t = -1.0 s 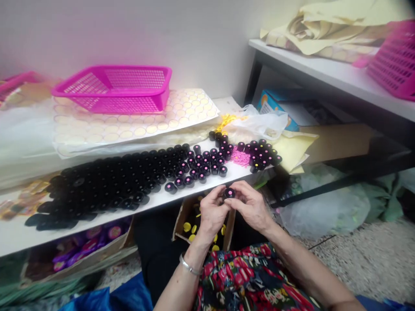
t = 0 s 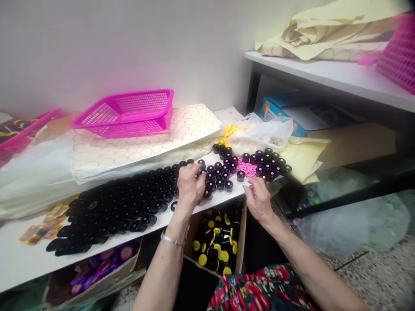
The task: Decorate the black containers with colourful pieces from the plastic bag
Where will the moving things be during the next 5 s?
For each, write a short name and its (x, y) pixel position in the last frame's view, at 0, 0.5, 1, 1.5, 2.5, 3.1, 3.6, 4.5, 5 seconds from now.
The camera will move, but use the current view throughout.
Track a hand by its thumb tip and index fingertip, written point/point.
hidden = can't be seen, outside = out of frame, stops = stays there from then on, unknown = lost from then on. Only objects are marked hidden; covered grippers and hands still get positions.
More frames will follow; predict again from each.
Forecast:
black round container: hidden hidden (215, 148) (208, 144) (230, 212) (230, 211) (229, 212) (234, 212) (233, 215)
left hand: (204, 173)/(205, 168) (212, 151)/(216, 148) (216, 152)/(215, 149) (212, 148)/(209, 143) (238, 219)/(230, 207) (237, 218)/(229, 208) (237, 219)/(229, 207) (241, 220)/(234, 207) (243, 220)/(237, 209)
right hand: (247, 188)/(245, 183) (246, 188)/(250, 178) (245, 193)/(244, 188) (248, 190)/(245, 194) (244, 190)/(242, 191) (244, 193)/(240, 194) (242, 189)/(241, 192) (241, 198)/(239, 203) (238, 212)/(237, 218)

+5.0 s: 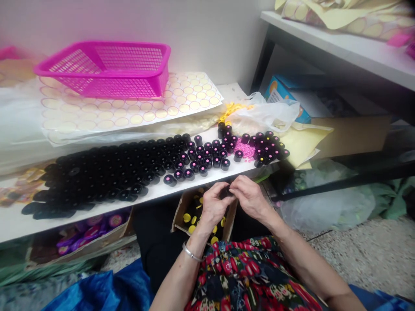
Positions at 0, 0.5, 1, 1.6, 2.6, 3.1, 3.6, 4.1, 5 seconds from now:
black round container: (227, 191) (234, 184) (239, 178) (235, 162) stops
black round container: hidden hidden hidden hidden (220, 125) (220, 126) (208, 119) (216, 172) (224, 190)
left hand: (236, 197)/(231, 186) (240, 193)/(235, 182) (240, 185)/(235, 174) (235, 189)/(236, 185) (216, 129)/(217, 126) (222, 135)/(219, 132) (212, 123)/(208, 119) (223, 180)/(216, 167) (231, 196)/(225, 184)
right hand: (232, 189)/(230, 194) (237, 189)/(238, 183) (238, 181)/(238, 177) (235, 167)/(237, 162) (244, 165)/(242, 168) (242, 166)/(239, 167) (243, 166)/(240, 171) (241, 167)/(240, 172) (241, 170)/(239, 174)

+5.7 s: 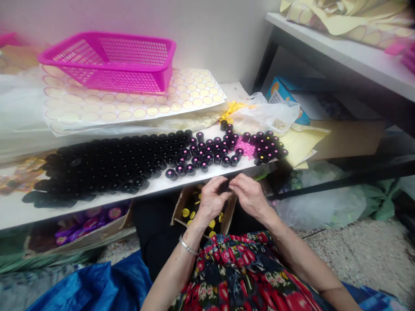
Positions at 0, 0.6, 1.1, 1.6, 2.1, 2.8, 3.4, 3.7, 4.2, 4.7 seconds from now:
black round container: (226, 186) (225, 186) (227, 186) (226, 186) (228, 183) (214, 124) (216, 131) stops
black round container: hidden hidden hidden hidden hidden hidden (224, 123) (224, 123) (224, 123) (220, 109)
left hand: (232, 192)/(229, 182) (233, 191)/(231, 181) (234, 192)/(232, 183) (233, 191)/(232, 182) (235, 190)/(231, 179) (217, 131)/(217, 124) (215, 135)/(216, 129) (219, 125)/(218, 123) (225, 127)/(223, 125) (223, 115)/(219, 112)
right hand: (232, 186)/(228, 189) (232, 184)/(228, 188) (233, 185)/(228, 189) (232, 185)/(228, 189) (235, 182)/(232, 183) (244, 177)/(242, 179) (244, 165)/(247, 159) (241, 165)/(244, 161) (244, 169)/(239, 170) (245, 171)/(239, 174)

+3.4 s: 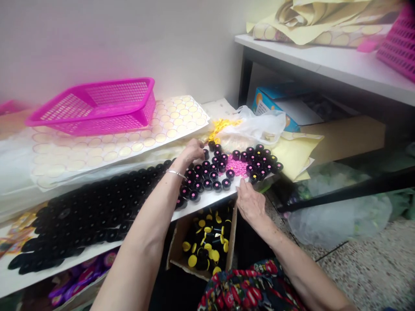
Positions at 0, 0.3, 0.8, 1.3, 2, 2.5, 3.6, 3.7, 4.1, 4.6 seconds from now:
black round container: (211, 145) (211, 145) (212, 145) (204, 134) (213, 228) (210, 229) (213, 233) (210, 234) (205, 230) (156, 231)
left hand: (205, 159)/(206, 153) (207, 149)/(207, 146) (214, 149)/(212, 148) (209, 138)/(205, 136) (222, 236)/(215, 218) (218, 238)/(211, 220) (221, 237)/(221, 224) (221, 236)/(220, 223) (214, 238)/(208, 221) (166, 229)/(157, 224)
right hand: (239, 188)/(241, 179) (236, 188)/(240, 181) (240, 192)/(235, 194) (241, 195)/(235, 199) (238, 184)/(235, 188) (237, 185)/(235, 185) (218, 230)/(215, 236) (216, 230)/(212, 235) (214, 232)/(212, 229) (224, 199)/(229, 182)

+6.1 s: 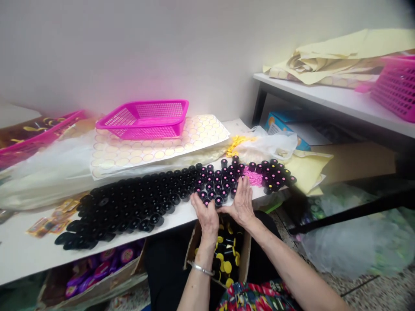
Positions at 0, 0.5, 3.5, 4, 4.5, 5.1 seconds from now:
cardboard box of black and yellow parts: (220, 251) (220, 251) (223, 236) (217, 237) (220, 240) (222, 239)
left hand: (211, 199)/(197, 190) (215, 191)/(201, 185) (204, 217)/(200, 218) (204, 245)/(198, 238) (243, 270)/(243, 273) (251, 270)/(243, 273)
right hand: (217, 206)/(241, 178) (222, 199)/(240, 175) (249, 205)/(248, 204) (280, 207)/(279, 208) (272, 207)/(274, 210) (311, 196)/(308, 198)

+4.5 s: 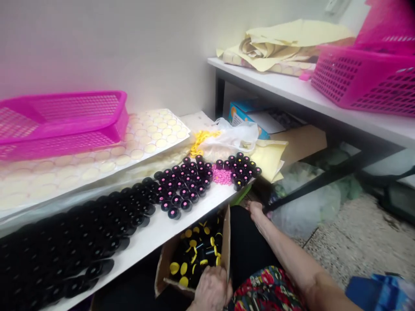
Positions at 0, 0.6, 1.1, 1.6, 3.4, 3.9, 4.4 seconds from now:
cardboard box of black and yellow parts: (196, 253) (203, 268) (200, 250) (199, 205) stops
white plastic bag: (231, 138) (231, 138) (231, 138) (229, 140) hidden (228, 139) (222, 130)
pile of yellow plastic pieces: (200, 140) (200, 140) (200, 140) (200, 140) hidden (211, 138) (207, 140)
left hand: (223, 277)/(223, 281) (230, 278)/(223, 284) (224, 248)/(226, 253) (187, 198)/(191, 193) unknown
right hand: (244, 200)/(246, 201) (275, 188)/(273, 190) (229, 147)/(229, 134) (205, 130)/(210, 129) unknown

